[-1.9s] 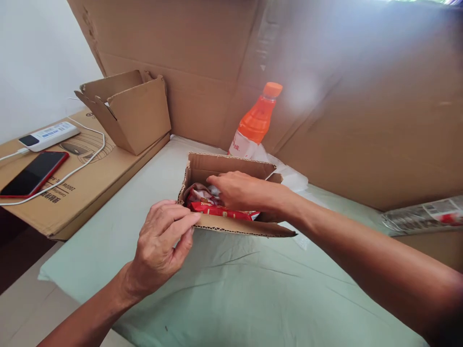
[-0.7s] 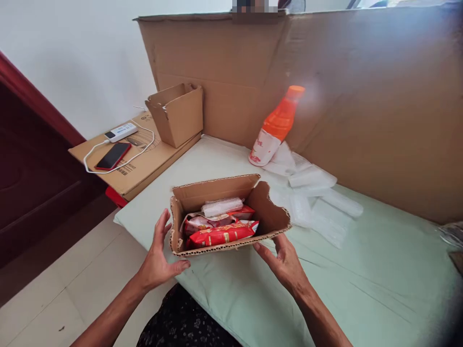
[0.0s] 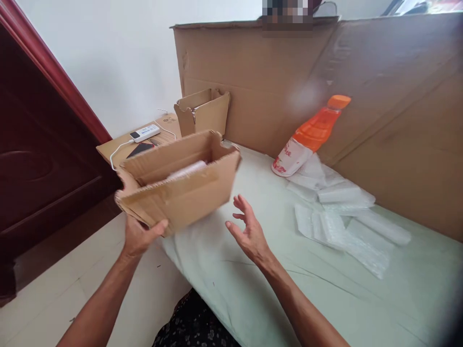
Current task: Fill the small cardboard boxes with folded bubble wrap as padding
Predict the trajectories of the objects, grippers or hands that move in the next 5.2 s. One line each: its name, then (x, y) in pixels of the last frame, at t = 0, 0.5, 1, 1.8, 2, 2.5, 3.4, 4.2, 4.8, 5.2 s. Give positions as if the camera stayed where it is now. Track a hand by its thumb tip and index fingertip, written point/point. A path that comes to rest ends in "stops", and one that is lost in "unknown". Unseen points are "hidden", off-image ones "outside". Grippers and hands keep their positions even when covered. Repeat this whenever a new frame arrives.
cardboard box with red snack packets: (181, 185) (150, 151) (159, 150) (174, 149) stops
cardboard box with blue and white snack bags: hidden hidden hidden outside outside outside outside outside (410, 329) (341, 308)
bubble wrap strip: (320, 226) (320, 226) (320, 226) (320, 226) (320, 226) (355, 244) (350, 231) (419, 248) stops
left hand: (168, 218)/(148, 195) (157, 171)/(129, 150) unknown
right hand: (231, 222)/(238, 196) (230, 226)/(227, 211) (229, 227)/(223, 217) (278, 338)/(268, 314) (332, 312)/(315, 290) (407, 281)/(413, 272) outside outside unknown

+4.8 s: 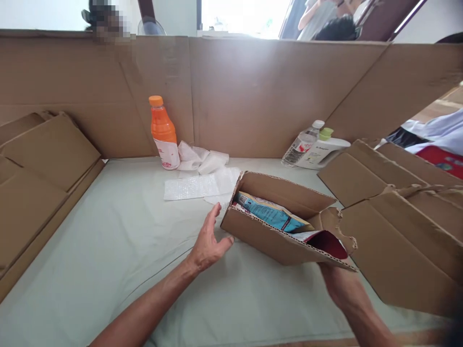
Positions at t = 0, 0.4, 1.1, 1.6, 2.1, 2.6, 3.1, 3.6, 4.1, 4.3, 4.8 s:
cardboard box with blue and white snack bags: (244, 223) (218, 239) (153, 251) (157, 235) (180, 208) (200, 172) stops
bubble wrap strip: (199, 186) (199, 186) (219, 173) (238, 206) (243, 173) (255, 247) (230, 294) (192, 301) (186, 310) (187, 294) (199, 260)
left hand: (230, 238)/(219, 204) (180, 271)/(163, 253) (137, 277)/(124, 261) (146, 263)/(137, 256) (166, 237)/(150, 227) (183, 197)/(167, 183) (209, 308)/(205, 274) (167, 328)/(171, 289) (174, 318)/(181, 304) (175, 300)/(183, 294) (185, 261)/(183, 248)

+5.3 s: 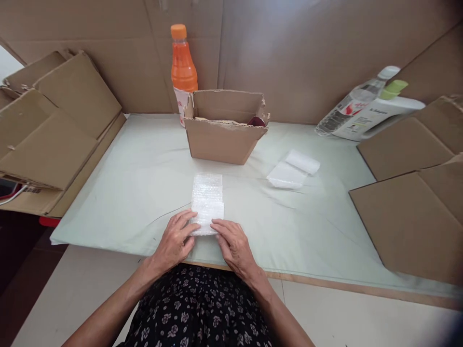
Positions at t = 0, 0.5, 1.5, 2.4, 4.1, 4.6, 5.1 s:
cardboard box with blue and white snack bags: (226, 128) (226, 128) (226, 128) (226, 128) (183, 174) (140, 130) (120, 111)
bubble wrap strip: (208, 203) (207, 208) (209, 229) (245, 85) (188, 163) (188, 163) hidden
left hand: (189, 234)/(202, 227) (196, 225)/(197, 210) (203, 228)/(198, 206) (215, 183)/(224, 178) (174, 213)/(148, 191) (144, 157)/(104, 145) (155, 156)/(141, 143)
right hand: (219, 232)/(208, 225) (215, 233)/(206, 226) (213, 239)/(213, 219) (261, 91)/(259, 91) (217, 165)/(217, 155) (173, 158)/(175, 142) (176, 161)/(169, 157)

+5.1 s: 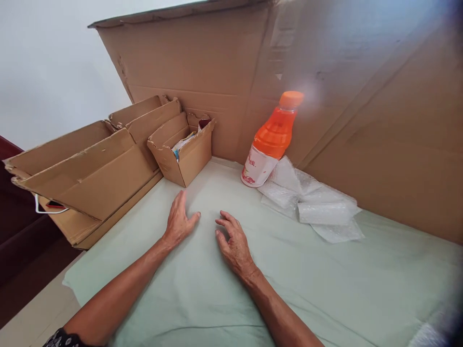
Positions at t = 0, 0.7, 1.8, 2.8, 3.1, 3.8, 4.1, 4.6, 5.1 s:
cardboard box with tissue packs: hidden hidden hidden (321, 303) (289, 246) (310, 257) (327, 264) (325, 255) (325, 255)
left hand: (197, 210)/(188, 191) (202, 221)/(197, 209) (260, 298)/(258, 273) (254, 305)/(235, 268) (255, 273)/(242, 249) (250, 269)/(242, 251) (248, 260)/(240, 242) (262, 323)/(266, 292) outside/(234, 314)
right hand: (219, 233)/(213, 223) outside/(285, 304) unknown

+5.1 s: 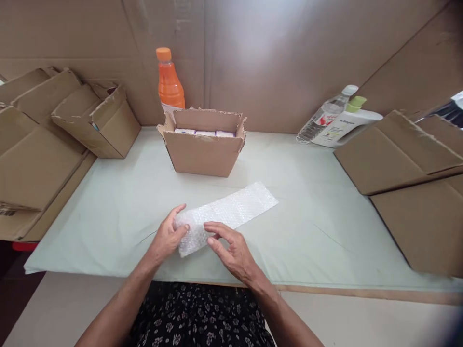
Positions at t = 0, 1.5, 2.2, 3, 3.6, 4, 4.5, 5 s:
cardboard box with tissue packs: (203, 143) (203, 143) (203, 143) (203, 143) (203, 143) (203, 143) (208, 142) (152, 179)
bubble wrap strip: (226, 216) (203, 212) (200, 210) (203, 175) (207, 136) (206, 133) stops
left hand: (190, 222)/(183, 205) (194, 218)/(194, 202) (187, 215)/(192, 210) (164, 177)/(162, 181) (180, 132)/(184, 131) (192, 115)/(186, 127) (189, 146)/(182, 133) (132, 214)/(89, 206)
right hand: (207, 239)/(200, 230) (222, 227)/(228, 201) (216, 219)/(211, 210) (233, 177)/(234, 169) (232, 132)/(232, 131) (227, 122)/(220, 131) (235, 151)/(239, 136) (190, 176)/(190, 162)

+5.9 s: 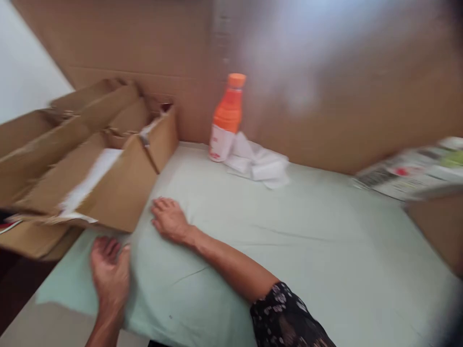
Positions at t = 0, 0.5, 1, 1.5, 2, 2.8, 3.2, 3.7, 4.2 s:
cardboard box with two red biscuit packs: (441, 231) (441, 231) outside (349, 287) (264, 224) (241, 185) (254, 190) stops
short bubble wrap sheet: (270, 167) (270, 167) (270, 167) (270, 167) (270, 167) (331, 172) (330, 259) (295, 282) (287, 280)
left hand: (128, 244)/(106, 234) (223, 281)/(230, 263) (231, 284)/(231, 275) (247, 296)/(233, 265) (233, 251)/(222, 240) (220, 215)/(211, 207) (219, 224)/(199, 201) (286, 324)/(295, 311) (278, 326)/(291, 316)
right hand: (151, 223)/(149, 211) (329, 239)/(325, 231) outside outside (302, 278)/(294, 256) (343, 179)/(342, 177) (347, 286)/(334, 269) (343, 322)/(323, 303) (313, 259)/(303, 245)

